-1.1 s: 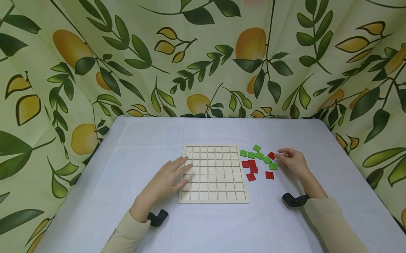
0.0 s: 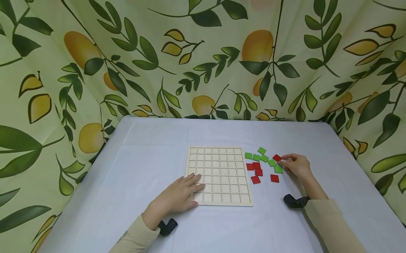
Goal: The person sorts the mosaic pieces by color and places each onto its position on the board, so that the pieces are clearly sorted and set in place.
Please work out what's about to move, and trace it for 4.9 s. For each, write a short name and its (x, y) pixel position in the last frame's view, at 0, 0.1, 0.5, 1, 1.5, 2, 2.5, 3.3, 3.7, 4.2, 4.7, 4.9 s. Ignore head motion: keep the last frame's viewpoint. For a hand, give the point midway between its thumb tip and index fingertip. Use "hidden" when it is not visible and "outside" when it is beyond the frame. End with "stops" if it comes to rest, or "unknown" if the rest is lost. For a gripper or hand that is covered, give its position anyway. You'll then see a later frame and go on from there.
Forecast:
red square mosaic tile: (277, 158) (277, 158) (277, 158) (277, 156) (272, 156) (262, 159) (249, 160) (235, 164) (229, 165) (224, 164) (217, 164) (215, 164)
wooden grid board: (217, 175) (217, 175) (217, 175) (217, 175) (217, 175) (217, 175) (217, 175) (217, 175) (219, 175) (226, 176) stops
right hand: (285, 161) (285, 161) (285, 161) (284, 159) (279, 159) (269, 161) (255, 163) (242, 167) (235, 168) (229, 168) (223, 167) (220, 166)

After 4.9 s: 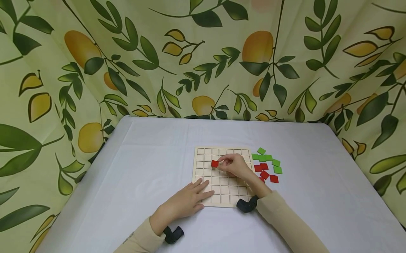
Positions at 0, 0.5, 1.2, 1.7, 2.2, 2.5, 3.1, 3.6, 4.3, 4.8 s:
right hand: (220, 166) (213, 167) (212, 166) (212, 166) (214, 168) (217, 170) (232, 171) (247, 173) (266, 176) (274, 179)

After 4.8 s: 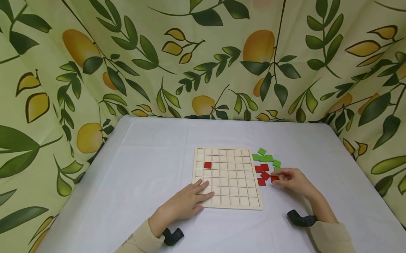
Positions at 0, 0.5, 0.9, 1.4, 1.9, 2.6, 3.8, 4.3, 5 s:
red square mosaic tile: (275, 179) (275, 179) (275, 180) (275, 179) (272, 178) (262, 174) (241, 174) (233, 173) (225, 170)
right hand: (275, 180) (280, 183) (281, 183) (281, 182) (279, 180) (267, 177) (247, 177) (239, 177) (231, 173)

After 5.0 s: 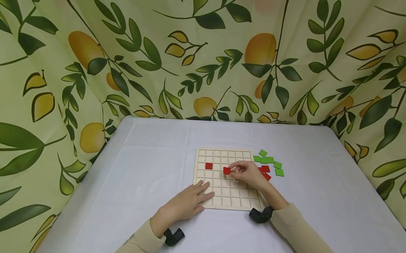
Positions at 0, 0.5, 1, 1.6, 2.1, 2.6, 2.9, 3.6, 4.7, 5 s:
red square mosaic tile: (226, 171) (223, 167) (219, 165) stops
right hand: (232, 174) (228, 170) (224, 168) (222, 167) (221, 167) (221, 168) (220, 168) (224, 168) (240, 171) (245, 170)

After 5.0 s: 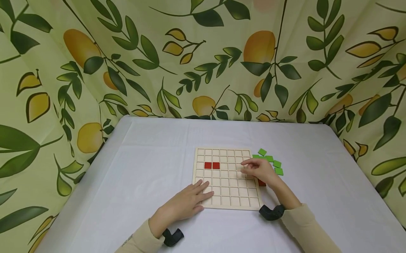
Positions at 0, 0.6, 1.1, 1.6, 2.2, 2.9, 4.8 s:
right hand: (244, 169) (253, 172) (259, 179) (265, 183) (266, 185) (267, 188) (264, 180)

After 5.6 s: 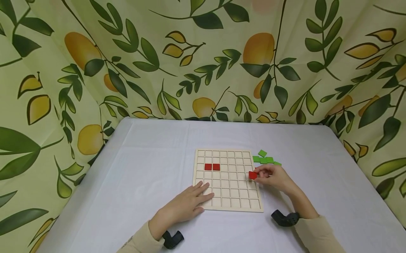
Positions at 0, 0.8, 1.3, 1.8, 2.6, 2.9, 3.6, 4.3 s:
red square mosaic tile: (252, 175) (244, 173) (239, 171) (234, 170) (228, 167) (227, 167) stops
right hand: (258, 178) (250, 175) (245, 174) (239, 173) (233, 170) (231, 169) (228, 169) (228, 169)

